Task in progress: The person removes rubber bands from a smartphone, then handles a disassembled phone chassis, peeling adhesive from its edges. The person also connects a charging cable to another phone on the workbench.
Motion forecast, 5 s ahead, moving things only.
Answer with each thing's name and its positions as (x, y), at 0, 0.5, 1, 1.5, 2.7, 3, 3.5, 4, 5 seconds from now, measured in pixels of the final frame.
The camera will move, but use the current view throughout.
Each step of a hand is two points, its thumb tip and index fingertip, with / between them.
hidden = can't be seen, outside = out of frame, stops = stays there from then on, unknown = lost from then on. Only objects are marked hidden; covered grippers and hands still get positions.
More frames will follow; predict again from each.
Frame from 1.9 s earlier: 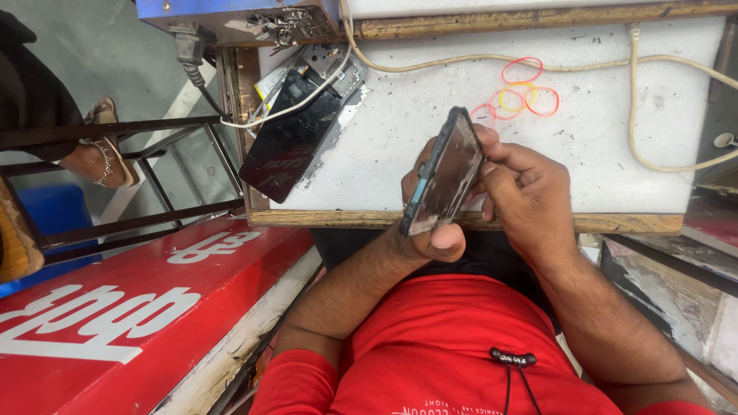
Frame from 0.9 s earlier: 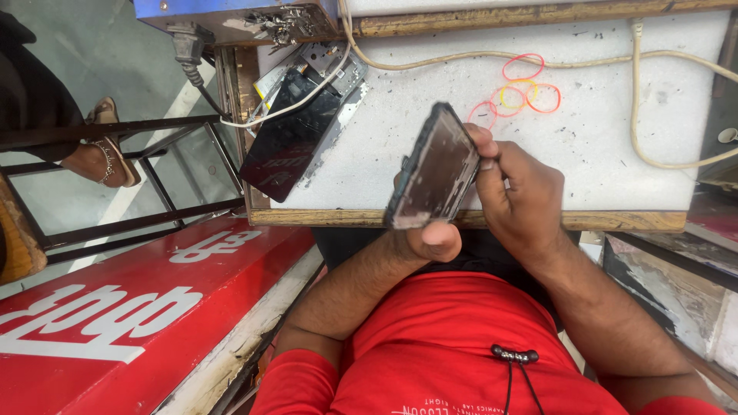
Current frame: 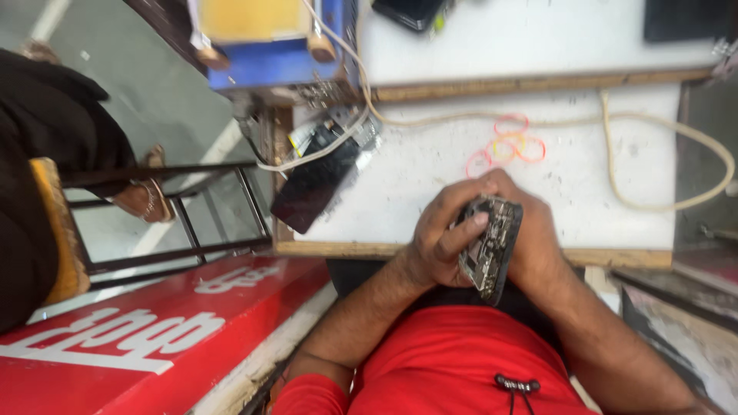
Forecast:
disassembled phone chassis: (490, 248) (492, 229) (453, 187) (494, 207) (461, 197) (474, 175) (490, 188) (486, 195) (496, 192)
left hand: (498, 262)/(484, 216) (488, 280)/(489, 215) (451, 249)/(481, 168) (492, 275)/(499, 196) (456, 260)/(461, 174) (460, 257)/(477, 175) (478, 268)/(487, 191) (477, 269)/(483, 191) (480, 269)/(492, 193)
right hand: (473, 216)/(484, 198) (479, 214)/(493, 189) (490, 207)/(495, 194) (489, 207)/(498, 178) (498, 194)/(501, 193) (488, 194)/(491, 180) (493, 195)/(499, 175) (488, 192)/(495, 183) (493, 199)/(499, 177)

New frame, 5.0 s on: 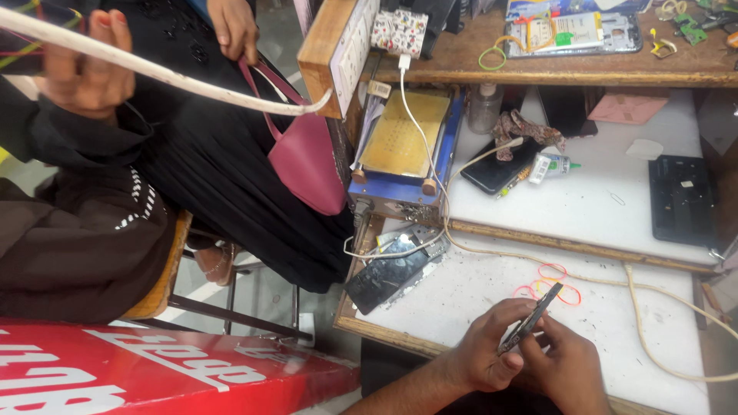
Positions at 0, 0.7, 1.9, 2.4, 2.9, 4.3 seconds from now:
disassembled phone chassis: (529, 319) (467, 269) (506, 300) (524, 298) (532, 303) (520, 305)
left hand: (517, 363)/(528, 307) (427, 273)/(504, 272) (490, 326)/(511, 284) (517, 338)/(521, 291) (523, 340)/(531, 294) (502, 333)/(526, 305)
right hand: (525, 334)/(531, 317) (541, 311)/(537, 305) (538, 285)/(537, 277) (538, 290)/(539, 279) (539, 296)/(536, 287) (544, 302)/(539, 288)

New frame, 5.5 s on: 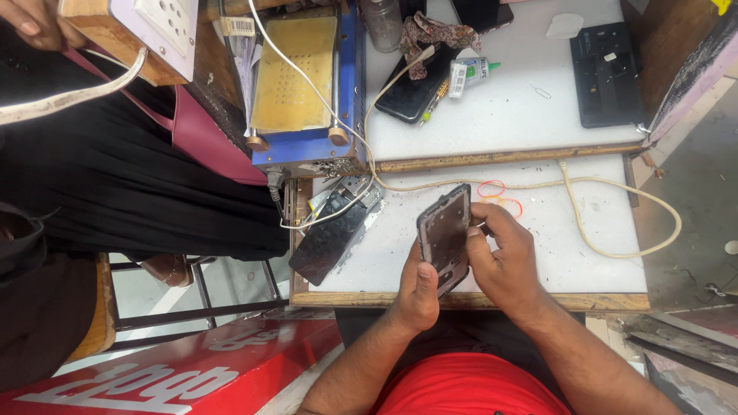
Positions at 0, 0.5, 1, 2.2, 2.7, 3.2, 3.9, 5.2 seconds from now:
disassembled phone chassis: (445, 240) (474, 241) (435, 241) (467, 244) (498, 233) (468, 255) (431, 242) (439, 246)
left hand: (426, 269)/(450, 223) (468, 285)/(460, 233) (443, 275)/(443, 226) (436, 269)/(461, 239) (475, 270)/(472, 246) (465, 294)/(462, 243) (408, 273)/(451, 230) (424, 286)/(448, 232)
right hand: (475, 227)/(467, 209) (480, 234)/(483, 212) (484, 244)/(485, 233) (479, 223)/(470, 214) (499, 224)/(490, 200) (482, 248)/(489, 233) (465, 234)/(457, 224) (471, 240)/(460, 227)

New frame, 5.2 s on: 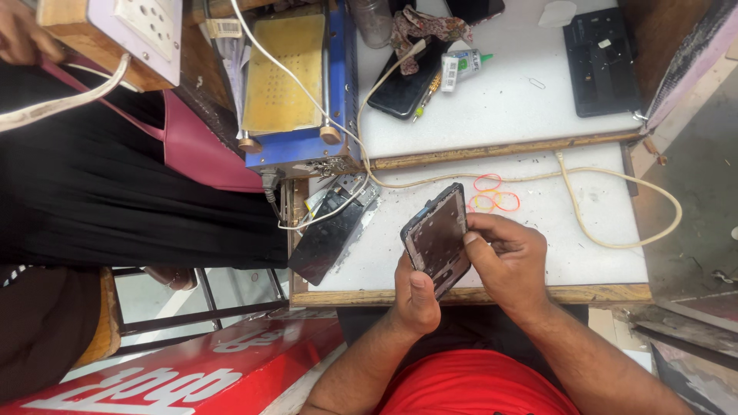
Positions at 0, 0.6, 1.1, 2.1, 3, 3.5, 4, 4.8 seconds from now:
disassembled phone chassis: (437, 241) (438, 241) (444, 240) (461, 247) (468, 223) (511, 203) (479, 216) (479, 216)
white charging cable: (345, 204) (345, 204) (345, 204) (345, 204) (345, 204) (334, 204) (338, 238) (304, 226)
left hand: (422, 281)/(447, 227) (423, 282)/(448, 230) (428, 279)/(450, 230) (456, 293)/(459, 238) (455, 240)/(465, 226) (292, 236)/(285, 223) (331, 289)/(327, 274) (276, 275)/(271, 257)
right hand: (471, 234)/(459, 221) (471, 236)/(462, 223) (473, 239)/(462, 223) (476, 245)/(471, 224) (499, 225)/(492, 232) (542, 205)/(536, 191) (428, 277)/(417, 252) (483, 300)/(476, 294)

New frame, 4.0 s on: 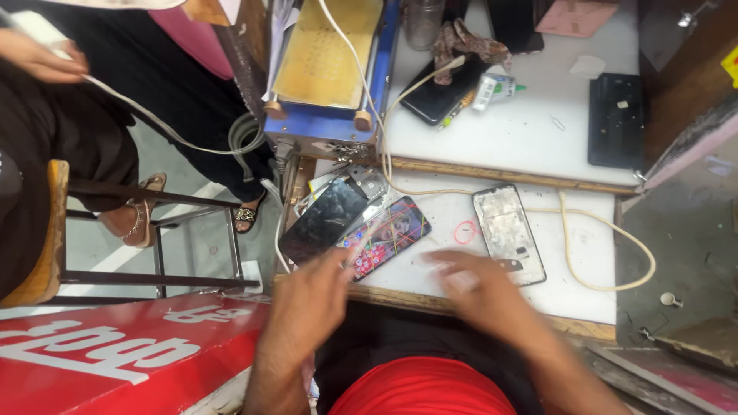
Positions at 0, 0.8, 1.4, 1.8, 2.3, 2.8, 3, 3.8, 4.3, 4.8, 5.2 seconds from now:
white charging cable: (363, 217) (326, 195) (337, 177) (326, 191) (337, 181) (335, 183) (334, 183) (324, 188) (361, 187) stops
cracked black phone screen: (324, 220) (324, 220) (324, 220) (324, 220) (324, 220) (324, 220) (324, 220) (324, 220) (336, 205) (351, 200) (353, 193)
left hand: (343, 267)/(343, 251) (285, 240)/(283, 221) (390, 298)/(389, 275) (330, 265)/(328, 257) (336, 262)/(334, 258) (339, 263)/(337, 261) (339, 262)/(337, 260) (342, 268)/(336, 268) (336, 252)/(318, 210) (337, 255)/(333, 205) (336, 235)/(332, 199)
right hand: (443, 276)/(436, 249) (483, 311)/(476, 304) (423, 276)/(419, 262) (424, 239)/(421, 219) (413, 256)/(410, 210) (406, 259)/(405, 211) (403, 259)/(405, 211) (397, 261)/(387, 217) (471, 282)/(465, 287) (459, 290)/(457, 292) (456, 291)/(454, 290)

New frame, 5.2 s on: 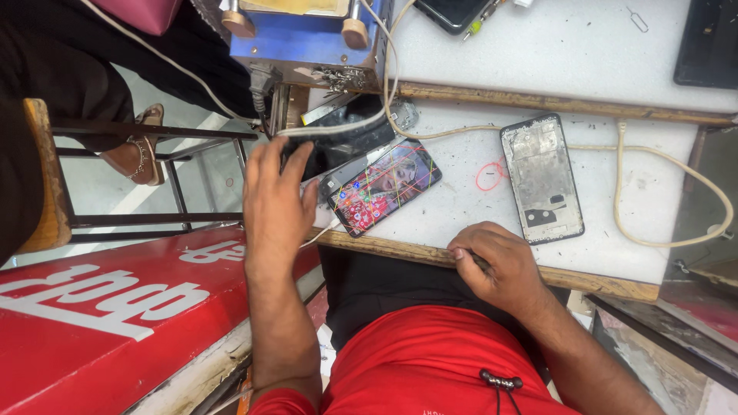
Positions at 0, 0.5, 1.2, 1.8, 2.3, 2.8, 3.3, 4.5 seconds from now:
disassembled phone chassis: (542, 178) (542, 178) (542, 178) (543, 175) (526, 170) (469, 168) (475, 177) (478, 167)
smartphone wrapped in rubber bands: (385, 187) (392, 183) (342, 176) (335, 177) stops
left hand: (323, 188)/(314, 146) (389, 225)/(379, 170) (343, 214)/(322, 168) (384, 203)/(379, 177) (482, 220)/(476, 174) (433, 206)/(468, 133) (438, 232)/(472, 145) (434, 175)/(491, 164)
right hand: (458, 249)/(455, 248) (456, 250)/(456, 244) (470, 238)/(465, 236) (533, 213)/(555, 183) (509, 217)/(572, 163) (493, 213)/(497, 186) (504, 209)/(488, 183) (502, 198)/(511, 190)

